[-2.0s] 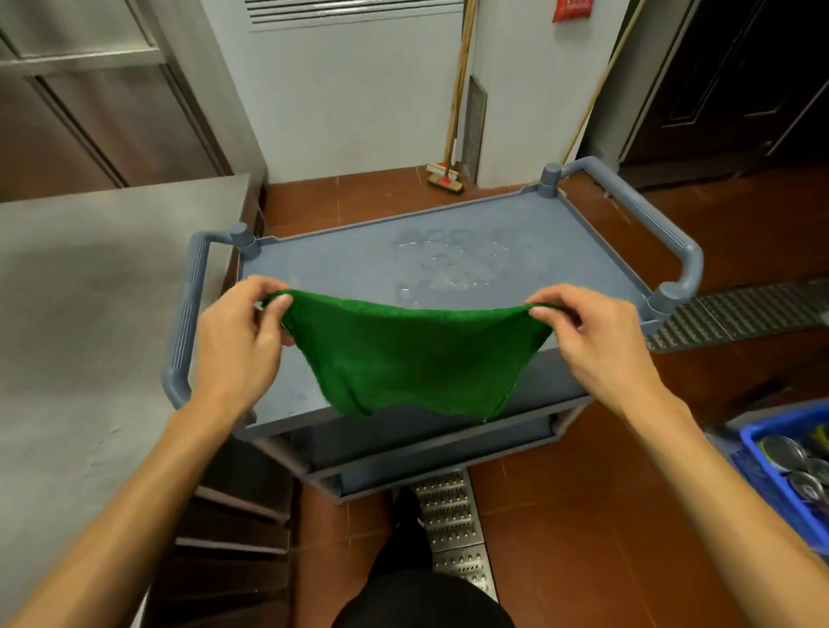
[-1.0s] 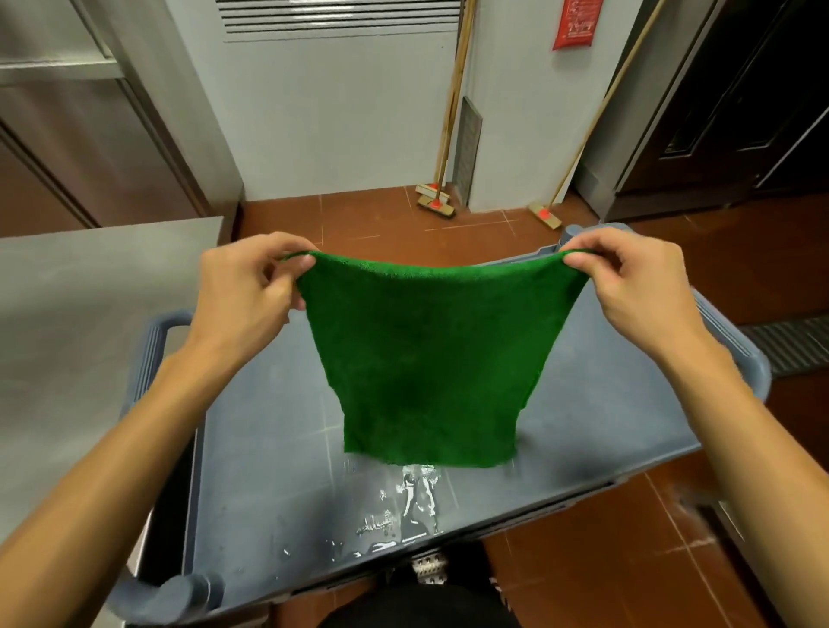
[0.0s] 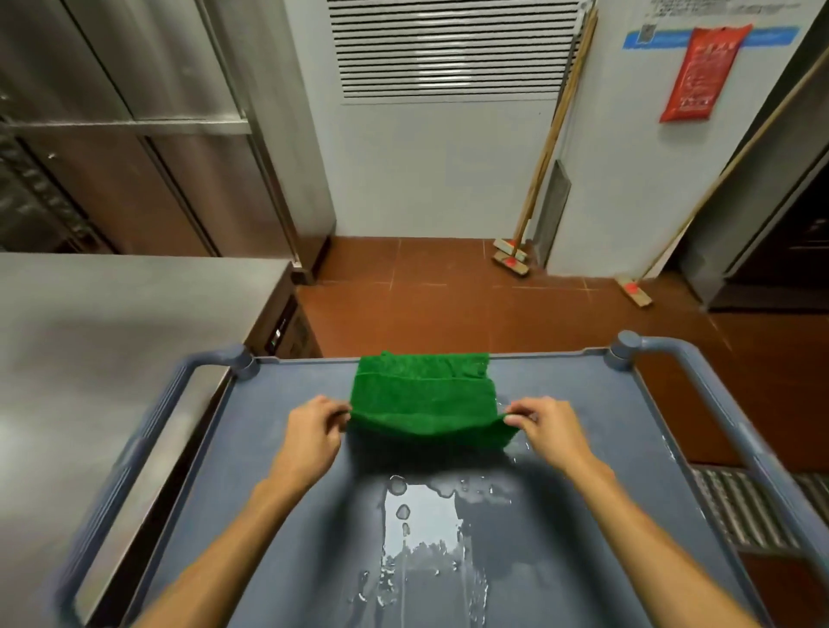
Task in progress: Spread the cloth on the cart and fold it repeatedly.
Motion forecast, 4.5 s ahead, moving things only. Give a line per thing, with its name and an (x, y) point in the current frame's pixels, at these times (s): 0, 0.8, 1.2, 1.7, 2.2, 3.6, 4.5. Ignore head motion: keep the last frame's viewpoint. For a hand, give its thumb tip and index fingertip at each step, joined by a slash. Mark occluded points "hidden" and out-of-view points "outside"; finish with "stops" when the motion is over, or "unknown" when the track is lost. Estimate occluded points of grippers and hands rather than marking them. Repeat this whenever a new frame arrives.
green cloth: (425, 399) (423, 435) (419, 444) (415, 471) (408, 519) outside outside
left hand: (338, 420)/(349, 416) (335, 527)/(343, 519) (330, 537)/(338, 529) (319, 573)/(329, 563) (303, 626)/(313, 616) outside outside
right hand: (509, 422)/(506, 419) (493, 506)/(492, 486) (497, 522)/(488, 509) (498, 563)/(489, 551) (502, 623)/(492, 606) outside outside

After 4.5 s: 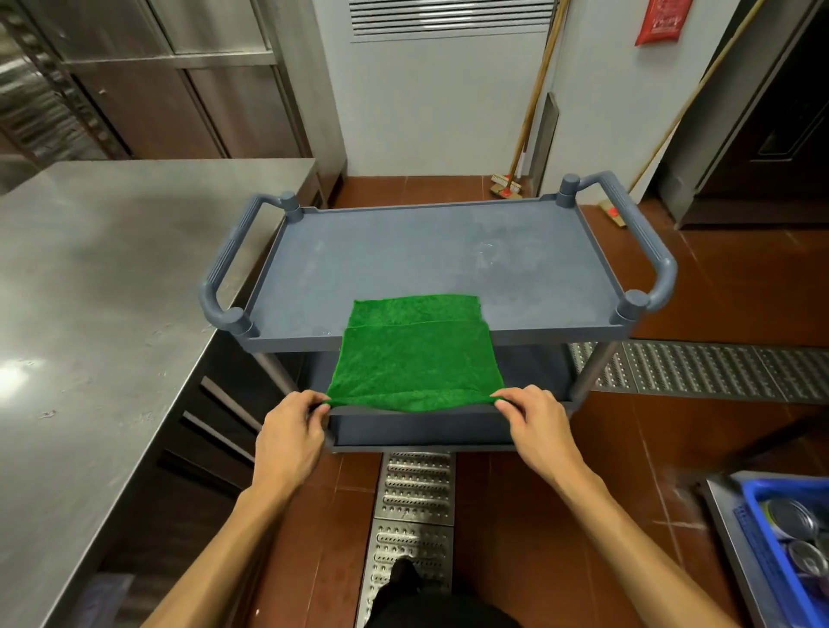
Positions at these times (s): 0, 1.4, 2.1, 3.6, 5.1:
green cloth: (416, 354) (436, 499) (455, 445) (484, 138) (484, 225)
left hand: (321, 405)/(328, 401) (369, 492)/(372, 492) (379, 412)/(384, 415) (411, 77)/(414, 80) (428, 256)/(429, 259)
right hand: (503, 399)/(494, 394) (506, 503)/(496, 500) (531, 436)/(522, 435) (572, 61)/(563, 69) (534, 254)/(527, 256)

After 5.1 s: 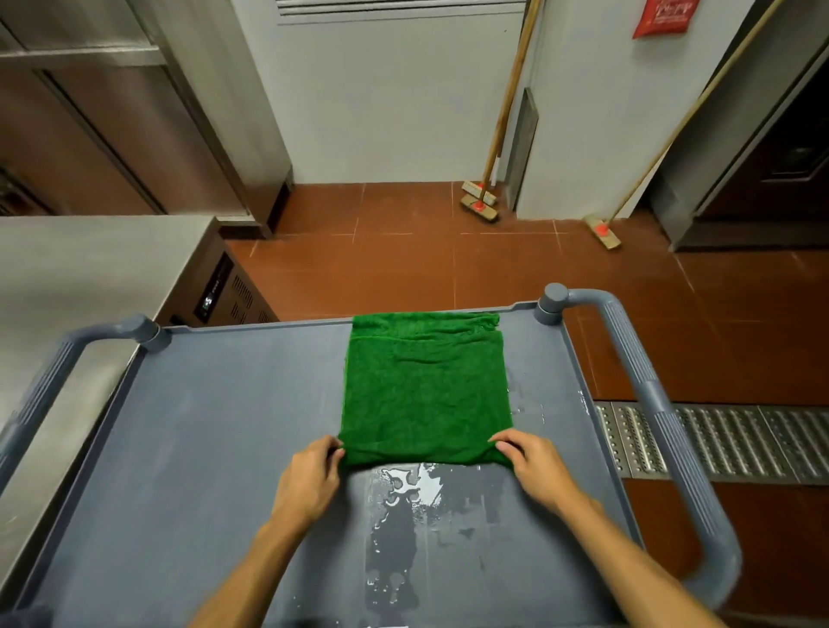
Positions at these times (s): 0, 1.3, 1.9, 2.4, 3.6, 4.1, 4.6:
green cloth: (425, 388) (419, 429) (416, 476) (410, 527) outside outside outside
left hand: (337, 452)/(339, 454) (326, 529)/(330, 521) (316, 582)/(321, 574) outside outside outside outside
right hand: (501, 444)/(491, 444) (505, 528)/(494, 520) (509, 591)/(497, 580) outside outside outside outside

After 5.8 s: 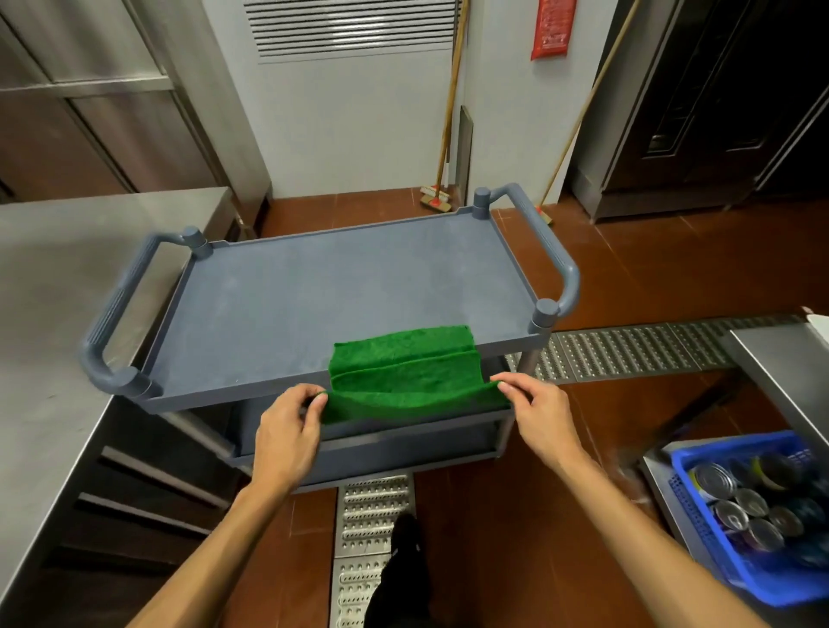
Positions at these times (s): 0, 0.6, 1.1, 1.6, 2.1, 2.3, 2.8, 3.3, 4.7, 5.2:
green cloth: (407, 377) (399, 341) (404, 345) (401, 345) (403, 352) (403, 352) (401, 328) (400, 255) (430, 232) (430, 234)
left hand: (321, 399)/(325, 400) (329, 317)/(331, 321) (343, 345)/(347, 324) (353, 376)/(342, 388) (352, 385)/(349, 395) (352, 376)/(336, 390) (348, 311)/(349, 310) (344, 221)/(343, 226) (385, 251)/(385, 252) (384, 256)/(387, 255)
right hand: (503, 387)/(491, 381) (462, 300)/(460, 298) (470, 335)/(470, 334) (462, 375)/(487, 369) (462, 370)/(469, 375) (465, 373)/(474, 369) (463, 314)/(464, 308) (468, 225)/(466, 223) (482, 240)/(480, 239) (487, 248)/(483, 247)

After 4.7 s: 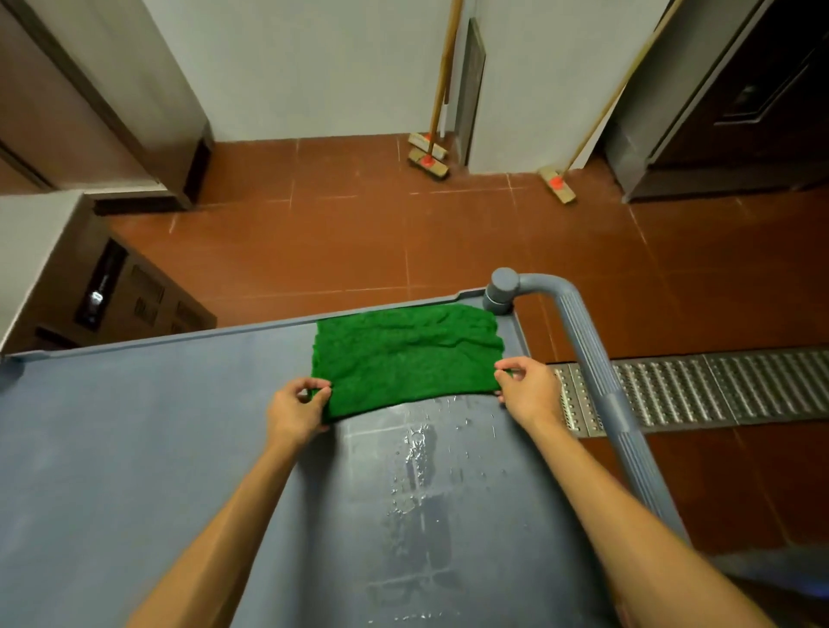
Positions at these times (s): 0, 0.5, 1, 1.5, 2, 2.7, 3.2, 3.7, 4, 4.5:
green cloth: (408, 356) (408, 362) (408, 385) (410, 420) (407, 465) (391, 545) (379, 584) (376, 621) outside outside
left hand: (326, 392)/(328, 389) (326, 401)/(331, 399) (320, 430)/(327, 427) (316, 468)/(323, 463) (308, 515)/(316, 509) (284, 576)/(291, 573) (275, 622)/(280, 617) outside outside outside
right hand: (500, 373)/(495, 367) (507, 393)/(499, 383) (511, 424)/(504, 413) (513, 463)/(506, 453) (518, 516)/(511, 502) (511, 623)/(505, 597) outside outside outside outside

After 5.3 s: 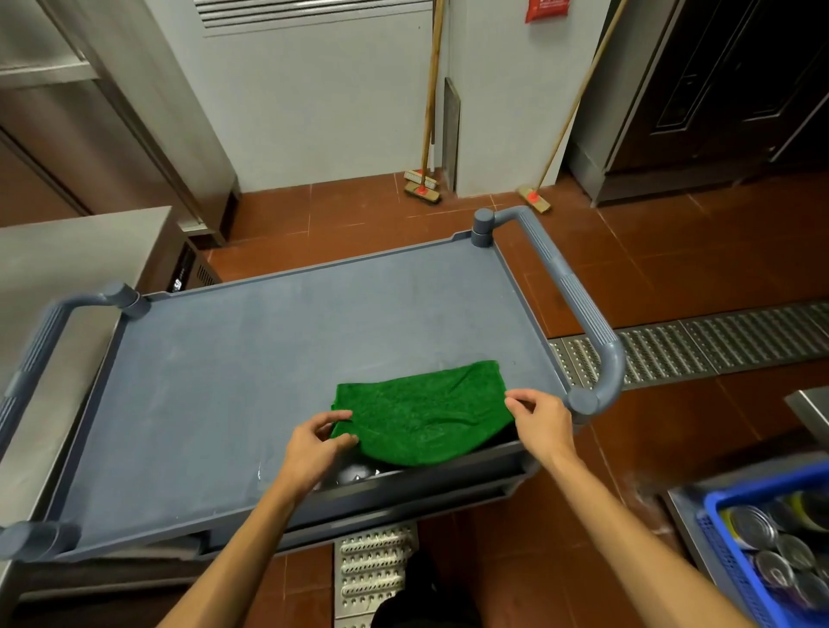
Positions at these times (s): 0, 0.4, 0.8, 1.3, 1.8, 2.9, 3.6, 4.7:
green cloth: (422, 413) (419, 396) (413, 394) (415, 392) (415, 406) (419, 441) (415, 438) (384, 449)
left hand: (353, 444)/(354, 420) (346, 413)/(338, 413) (348, 390)/(334, 376) (365, 427)/(372, 409) (369, 431)/(376, 412) (368, 468)/(374, 455) (361, 470)/(372, 452) (318, 478)/(339, 460)
right hand: (510, 400)/(506, 396) (512, 379)/(511, 373) (490, 387)/(477, 369) (476, 398)/(459, 373) (476, 416)/(459, 392) (488, 441)/(463, 419) (480, 441)/(471, 436) (446, 454)/(444, 446)

